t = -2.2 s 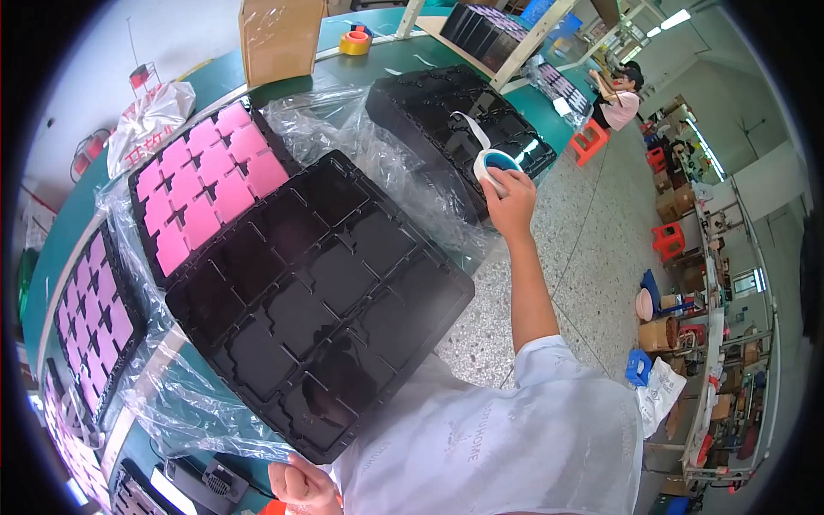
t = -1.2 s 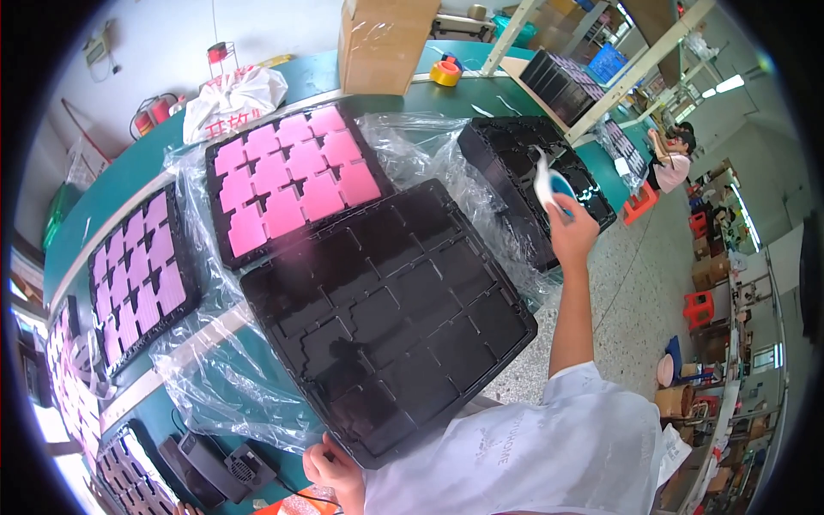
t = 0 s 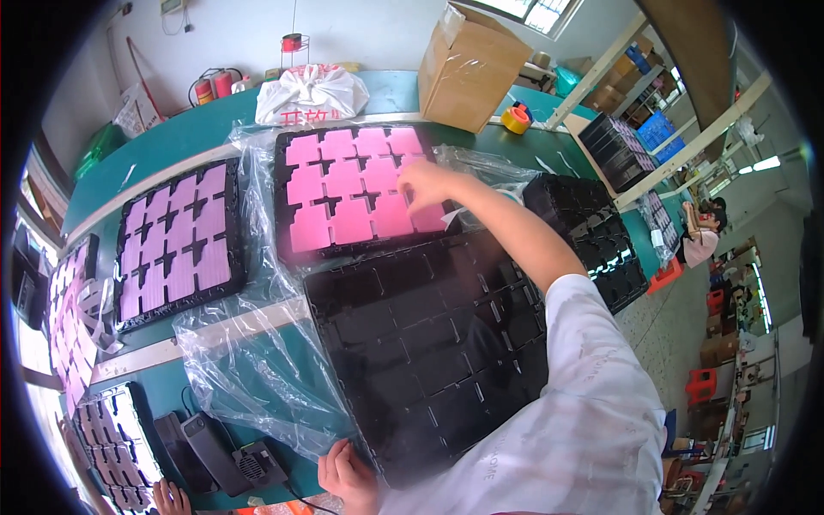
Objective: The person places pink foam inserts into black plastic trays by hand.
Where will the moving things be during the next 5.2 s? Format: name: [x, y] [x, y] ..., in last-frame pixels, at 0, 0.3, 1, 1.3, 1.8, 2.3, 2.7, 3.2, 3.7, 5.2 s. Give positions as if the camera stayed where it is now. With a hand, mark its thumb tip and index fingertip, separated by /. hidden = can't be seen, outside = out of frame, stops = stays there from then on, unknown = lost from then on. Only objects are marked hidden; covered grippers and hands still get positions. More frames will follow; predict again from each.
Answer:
pink foam insert sheet: [360, 185] [360, 185] [360, 185] [360, 185] [360, 185] [360, 179] [352, 181] [396, 173] [604, 445] [547, 462]
left hand: [345, 448]/[349, 447] [350, 448]/[352, 447] [350, 446]/[349, 442] [350, 446]/[350, 443] [350, 445]/[351, 442] [348, 445]/[347, 440] [347, 445]/[347, 442] [368, 420]/[341, 389] [469, 508]/[589, 301] outside/[508, 510]
right hand: [408, 213]/[404, 194] [384, 224]/[369, 182] [378, 215]/[373, 197] [380, 211]/[378, 203] [362, 218]/[360, 193] [358, 200]/[359, 193] [354, 185]/[352, 182] [420, 86]/[413, 101] [635, 442]/[635, 437] [579, 415]/[593, 335]

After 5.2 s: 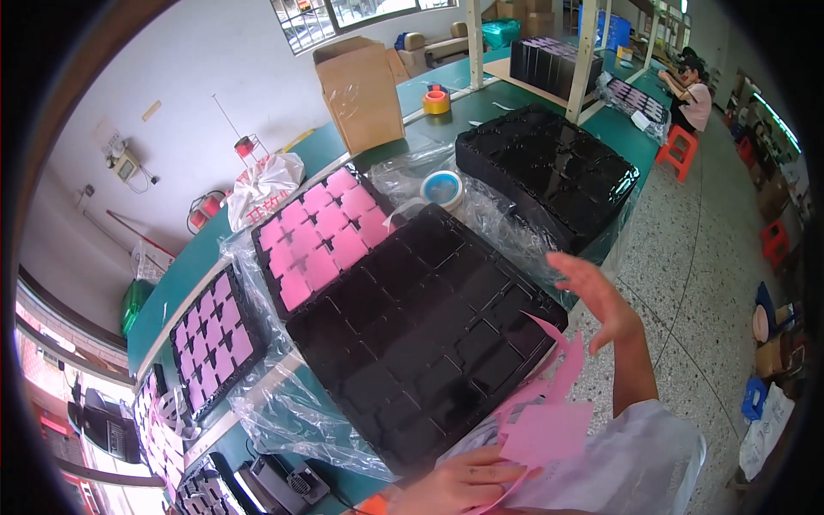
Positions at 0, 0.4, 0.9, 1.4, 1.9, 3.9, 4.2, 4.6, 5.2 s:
pink foam insert sheet: [541, 418] [546, 456] [486, 429] [435, 350] [433, 349] [395, 305] [406, 306] stops
left hand: [504, 493]/[514, 482] outside/[483, 514] [436, 477]/[428, 473] [359, 422]/[355, 421] [334, 398]/[333, 394] [313, 371]/[317, 377] [305, 366]/[311, 376] stops
right hand: [583, 350]/[563, 256] [585, 434]/[564, 427] [579, 374]/[579, 360] [483, 273]/[466, 255] [511, 286]/[477, 255] [458, 237]/[463, 239] stops

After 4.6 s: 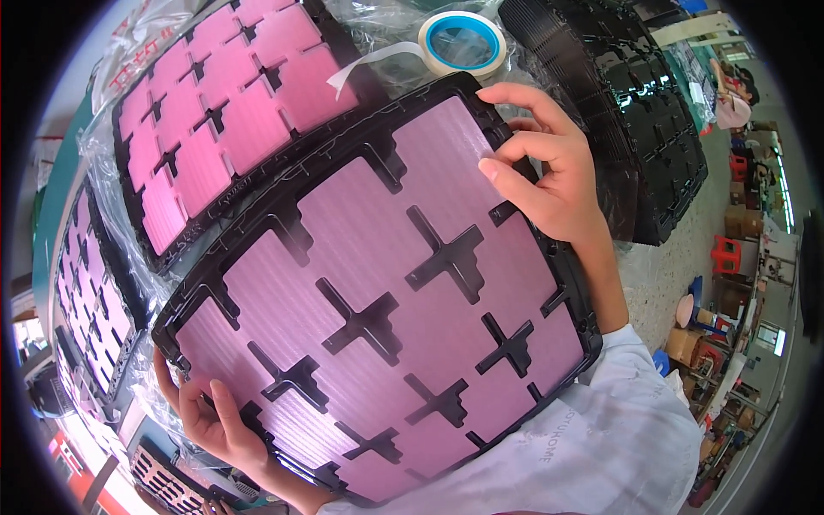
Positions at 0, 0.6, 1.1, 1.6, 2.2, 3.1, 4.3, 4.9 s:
pink foam insert sheet: [377, 306] [378, 301] [380, 298] [381, 298] [384, 298] [349, 333] [355, 331] [379, 318]
left hand: [202, 377]/[213, 386] [200, 377]/[214, 388] [194, 380]/[211, 389] [193, 380]/[209, 392] [201, 377]/[213, 389] [228, 368]/[225, 377] [231, 363]/[221, 367] [209, 368]/[210, 368]
right hand: [483, 162]/[497, 165] [484, 162]/[501, 165] [479, 166]/[498, 167] [478, 160]/[494, 166] [485, 169]/[497, 171] [502, 157]/[519, 161] [507, 153]/[523, 157] [486, 166]/[510, 167]

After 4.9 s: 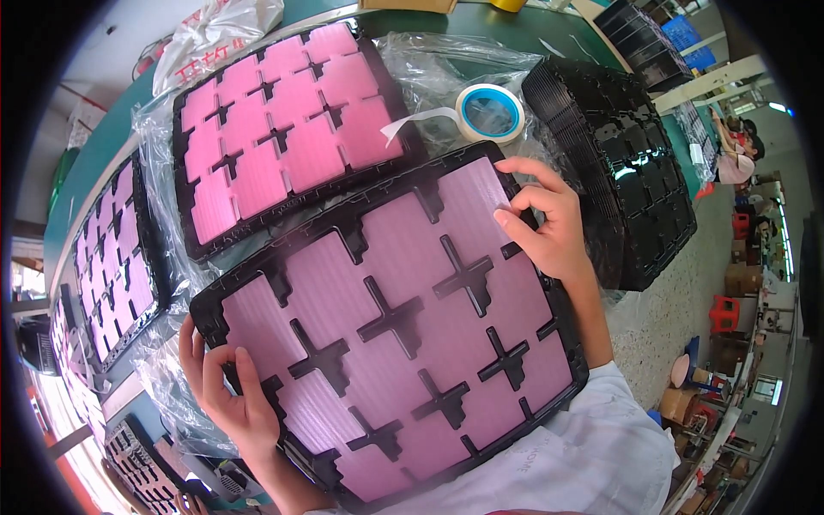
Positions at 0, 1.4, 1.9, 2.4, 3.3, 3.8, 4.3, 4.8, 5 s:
pink foam insert sheet: [402, 328] [388, 346] [388, 341] [405, 319] [391, 385] [388, 379] [382, 385] [386, 377] [384, 372]
black plastic tray: [399, 326] [402, 331] [405, 326] [408, 301] [404, 328] [393, 333] stops
left hand: [233, 353]/[233, 354] [272, 350]/[230, 314] [275, 368]/[228, 318] [231, 389]/[191, 367] [381, 484]/[353, 479] [392, 495]/[343, 481] [370, 488]/[342, 481] [358, 473]/[348, 478] [353, 472]/[346, 477]
right hand: [499, 217]/[517, 219] [513, 207]/[529, 208] [520, 205]/[531, 205] [509, 183]/[518, 184] [420, 479]/[417, 478] [403, 493]/[394, 494] [395, 491]/[384, 498] [398, 499]/[393, 507] [396, 497]/[390, 504]

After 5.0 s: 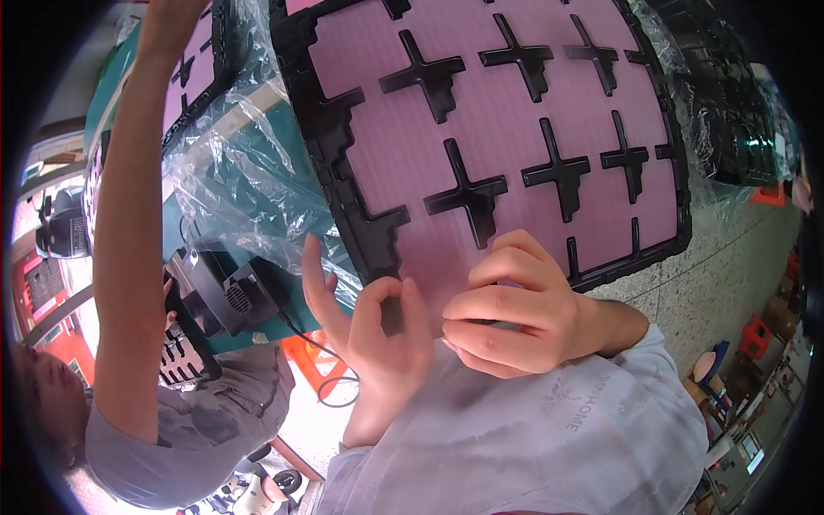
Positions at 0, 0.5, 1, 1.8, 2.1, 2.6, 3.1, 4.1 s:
pink foam insert sheet: [489, 135] [492, 136] [510, 128] [525, 116] [521, 117] [524, 121] stops
left hand: [406, 287]/[395, 290] [399, 286]/[393, 291] [423, 316]/[396, 296] [380, 297]/[391, 281] [389, 295]/[395, 282] [393, 306]/[392, 301] [389, 320]/[396, 310] [392, 314]/[399, 305]
right hand: [458, 327]/[453, 328] [452, 331]/[453, 326] [467, 313]/[465, 309] [622, 236]/[633, 225] [660, 232]/[671, 224] [667, 234]/[673, 227] [668, 240]/[674, 231] [667, 241]/[670, 233]

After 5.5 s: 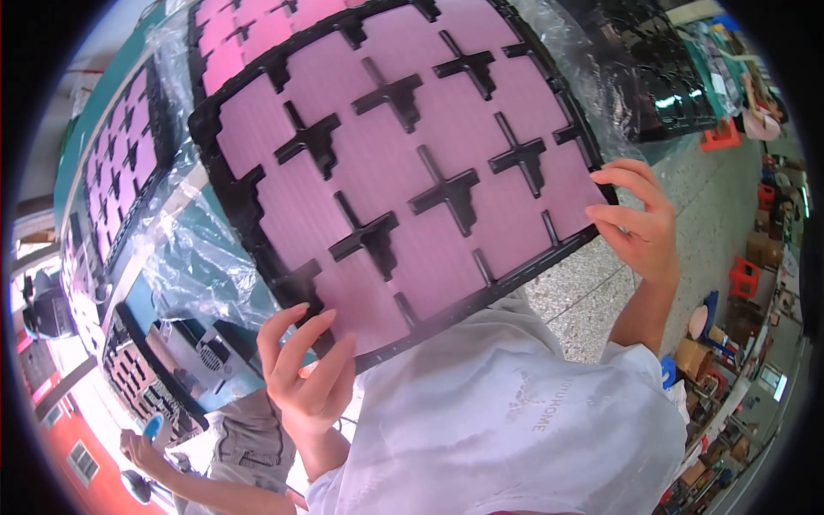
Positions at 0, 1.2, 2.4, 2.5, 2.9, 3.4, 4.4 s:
pink foam insert sheet: [412, 154] [395, 166] [391, 164] stops
left hand: [344, 354]/[346, 338] [345, 362]/[349, 351] [349, 359]/[350, 344] [349, 359]/[350, 344] [348, 359]/[350, 343] [349, 366]/[349, 347] [350, 378]/[343, 360]

